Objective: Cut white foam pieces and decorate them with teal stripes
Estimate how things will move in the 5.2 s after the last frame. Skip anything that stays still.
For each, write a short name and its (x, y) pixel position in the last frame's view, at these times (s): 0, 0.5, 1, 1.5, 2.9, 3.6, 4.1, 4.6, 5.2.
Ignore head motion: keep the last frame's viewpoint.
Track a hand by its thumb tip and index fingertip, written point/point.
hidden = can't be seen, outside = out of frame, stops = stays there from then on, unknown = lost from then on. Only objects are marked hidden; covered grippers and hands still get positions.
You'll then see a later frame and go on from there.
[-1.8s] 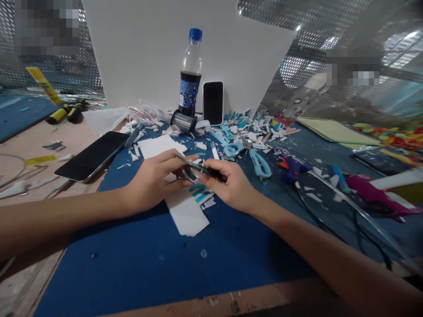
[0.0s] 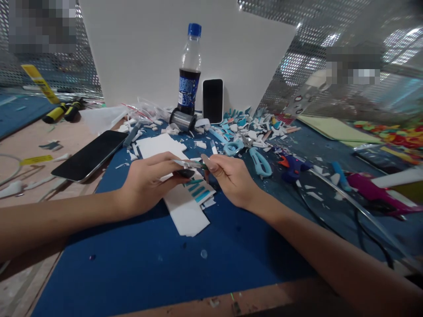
small black triangular foam piece with white rim: (186, 172) (190, 167) (194, 175) (194, 169) (180, 147) (183, 153) (182, 154) (182, 152) (187, 156)
green-handled craft knife: (204, 165) (214, 159) (215, 167) (216, 162) (212, 149) (212, 151) (213, 150) (219, 145) (214, 160)
left hand: (187, 173)/(188, 172) (186, 169)/(199, 153) (189, 180)/(194, 156) (187, 174)/(194, 161) (179, 153)/(180, 140) (181, 158)/(185, 148) (180, 158)/(184, 148) (180, 159)/(184, 147) (189, 163)/(194, 145)
right hand: (207, 162)/(208, 180) (217, 150)/(207, 173) (202, 165)/(213, 178) (204, 162)/(214, 179) (218, 155)/(211, 144) (217, 155)/(212, 144) (217, 156)/(212, 145) (220, 150)/(216, 141) (211, 156)/(195, 150)

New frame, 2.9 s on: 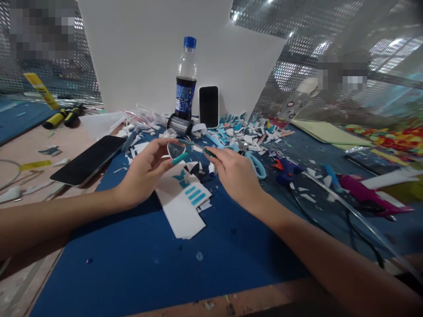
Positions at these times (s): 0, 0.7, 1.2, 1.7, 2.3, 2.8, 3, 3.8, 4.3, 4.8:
small black triangular foam piece with white rim: (176, 151) (179, 157) (178, 158) (178, 156) (183, 160) (182, 159) (184, 160) (185, 166) (187, 169) (188, 172)
green-handled craft knife: (208, 153) (207, 155) (209, 154) (214, 150) (209, 164) (208, 166) (210, 165) (198, 167) stops
left hand: (175, 157)/(177, 145) (178, 162)/(181, 153) (177, 163)/(180, 152) (177, 163)/(180, 151) (185, 167)/(189, 150) (185, 164)/(187, 148) (185, 165)/(188, 148) (184, 167)/(190, 163) (185, 170)/(190, 174) (187, 173)/(193, 175)
right hand: (213, 158)/(206, 149) (212, 159)/(207, 149) (212, 159)/(208, 149) (215, 154)/(211, 145) (205, 160)/(190, 154) (204, 162)/(191, 161) (206, 157)/(202, 171) (198, 164)/(202, 182) (195, 167)/(202, 187) (196, 166)/(199, 185)

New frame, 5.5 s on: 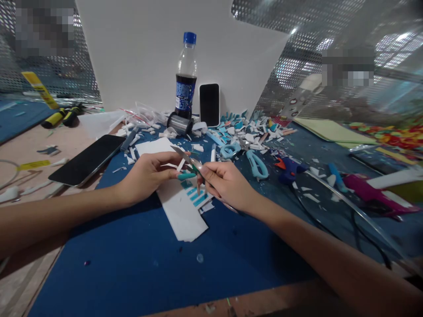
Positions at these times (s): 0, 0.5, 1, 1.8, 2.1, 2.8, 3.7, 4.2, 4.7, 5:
small black triangular foam piece with white rim: (185, 168) (186, 173) (186, 172) (186, 176) (186, 175) (186, 176) (184, 170) (186, 172) (187, 175) (179, 160)
green-handled craft knife: (196, 168) (194, 172) (193, 172) (192, 176) (192, 175) (190, 175) (194, 173) (192, 176) (195, 174) (213, 156)
left hand: (185, 172)/(191, 164) (186, 178)/(192, 168) (186, 176)/(189, 167) (187, 181)/(191, 170) (188, 179)/(191, 168) (188, 181)/(191, 168) (187, 176)/(189, 161) (187, 180)/(193, 163) (188, 182)/(192, 171) (185, 160)/(193, 152)
right hand: (196, 165)/(202, 187) (195, 169)/(201, 191) (194, 167)/(200, 189) (190, 174)/(200, 195) (191, 172)/(200, 193) (189, 175)/(199, 196) (193, 169)/(200, 191) (192, 173)/(199, 196) (194, 169)/(200, 191) (212, 149)/(210, 170)

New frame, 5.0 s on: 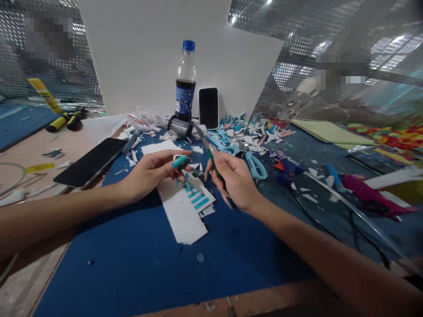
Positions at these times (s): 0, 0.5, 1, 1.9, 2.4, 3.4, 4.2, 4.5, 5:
small black triangular foam piece with white rim: (180, 162) (179, 162) (178, 164) (183, 166) (180, 169) (189, 182) (188, 187) stops
green-handled craft knife: (212, 158) (209, 154) (206, 155) (209, 155) (212, 153) (235, 147) (213, 176) stops
grey-blue pen: (130, 143) (130, 143) (130, 143) (130, 143) (130, 143) (130, 143) (130, 143) (141, 148) (162, 160)
left hand: (186, 162)/(194, 154) (181, 151)/(188, 167) (180, 154)/(191, 172) (184, 168)/(191, 162) (186, 181)/(190, 160) (183, 186)/(196, 176) (187, 191)/(198, 178) (144, 140)/(133, 133) (132, 143)/(134, 136)
right hand: (211, 152)/(209, 172) (207, 155)/(207, 170) (202, 162)/(206, 172) (203, 161)/(206, 169) (205, 158)/(209, 167) (229, 145)/(229, 146) (203, 168)/(208, 157) (211, 157)/(213, 156) (207, 163)/(206, 163)

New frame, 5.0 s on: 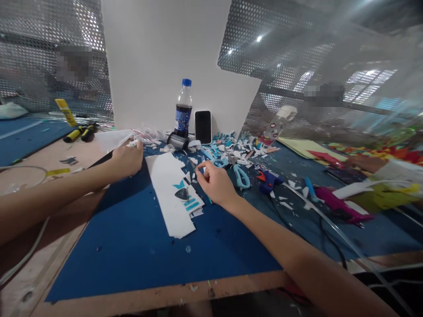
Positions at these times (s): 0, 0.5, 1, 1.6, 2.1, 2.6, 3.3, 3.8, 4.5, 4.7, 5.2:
grey-blue pen: (163, 168) (183, 179) (225, 164) (241, 160) (203, 180) (228, 158) (206, 162) (201, 171) stops
left hand: (136, 153)/(138, 147) (171, 181)/(183, 169) (186, 189)/(178, 170) (148, 174)/(162, 169) (183, 198)/(181, 192) (168, 178)/(174, 178) (172, 190)/(179, 183) (175, 192)/(176, 177) (176, 192)/(174, 182) stops
right hand: (198, 172)/(197, 172) (181, 191)/(178, 160) (217, 152)/(213, 161) (240, 144)/(233, 135) (195, 176)/(187, 198) (252, 142)/(242, 162) (216, 148)/(205, 161) (196, 159)/(195, 171) (187, 164)/(195, 176) stops

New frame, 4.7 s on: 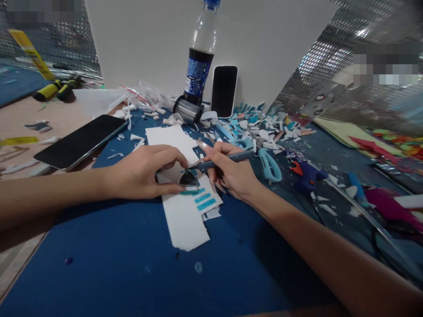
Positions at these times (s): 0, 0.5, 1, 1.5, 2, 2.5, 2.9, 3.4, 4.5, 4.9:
grey-blue pen: (223, 160) (225, 162) (224, 161) (226, 162) (225, 162) (227, 164) (227, 164) (227, 165) (234, 157) (227, 162)
left hand: (182, 186)/(183, 168) (182, 183)/(181, 167) (182, 183)/(181, 167) (181, 182)/(181, 168) (180, 183)/(180, 167) (180, 182)/(181, 167) (180, 183)/(182, 167) (180, 181)/(181, 167) (169, 178)/(187, 174) (167, 180)/(187, 177)
right hand: (205, 144)/(215, 164) (202, 146)/(216, 166) (203, 146)/(215, 165) (204, 148)/(216, 167) (206, 149)/(216, 166) (206, 153)/(222, 172) (205, 154)/(221, 172) (204, 155)/(221, 173) (220, 140)/(224, 158) (205, 147)/(215, 166)

